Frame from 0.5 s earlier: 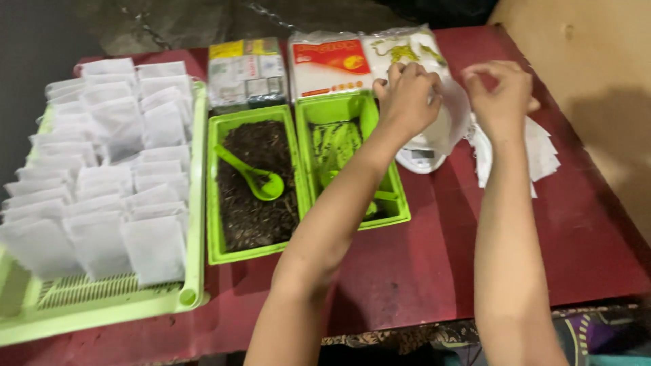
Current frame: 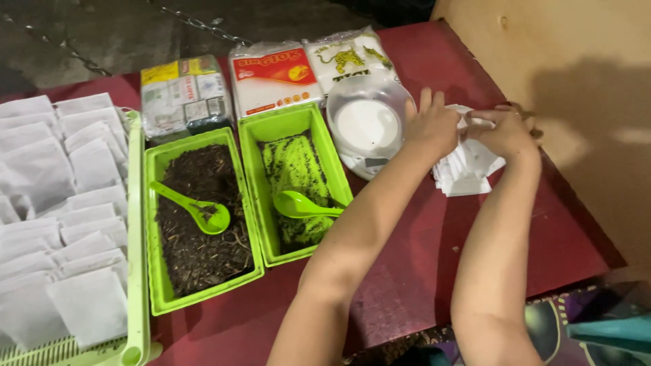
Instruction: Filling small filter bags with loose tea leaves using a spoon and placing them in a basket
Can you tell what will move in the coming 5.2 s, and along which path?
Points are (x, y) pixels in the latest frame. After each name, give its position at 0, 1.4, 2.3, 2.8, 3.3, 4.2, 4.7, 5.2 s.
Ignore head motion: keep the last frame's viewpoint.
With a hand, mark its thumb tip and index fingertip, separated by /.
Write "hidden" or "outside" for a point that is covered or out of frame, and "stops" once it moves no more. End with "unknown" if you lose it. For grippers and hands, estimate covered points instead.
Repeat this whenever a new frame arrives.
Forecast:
white filter bag: (476, 145) (224, 100) (203, 157) (192, 155) (209, 151) (208, 155) (227, 155) (205, 155)
left hand: (464, 130)/(457, 123) (188, 83)/(210, 78) (183, 159)/(190, 139) (160, 145)/(162, 143) (181, 141)/(187, 138) (188, 143)/(193, 139) (190, 156)/(183, 138) (182, 144)/(179, 138)
right hand: (465, 129)/(469, 115) (248, 107)/(233, 78) (210, 133)/(210, 123) (219, 110)/(215, 99) (234, 129)/(214, 90) (217, 135)/(203, 111) (215, 136)/(241, 127) (218, 102)/(218, 109)

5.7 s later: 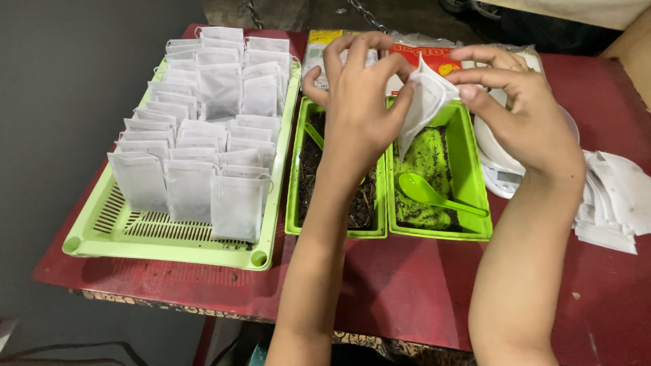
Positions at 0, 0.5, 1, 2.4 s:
white filter bag: (426, 104) (436, 102) (439, 107) (445, 105)
left hand: (411, 88)/(410, 84) (449, 102)/(428, 82) (446, 100)/(436, 90) (441, 96)/(431, 85)
right hand: (460, 88)/(446, 80) (444, 94)/(460, 90) (449, 93)/(458, 87) (456, 84)/(464, 75)

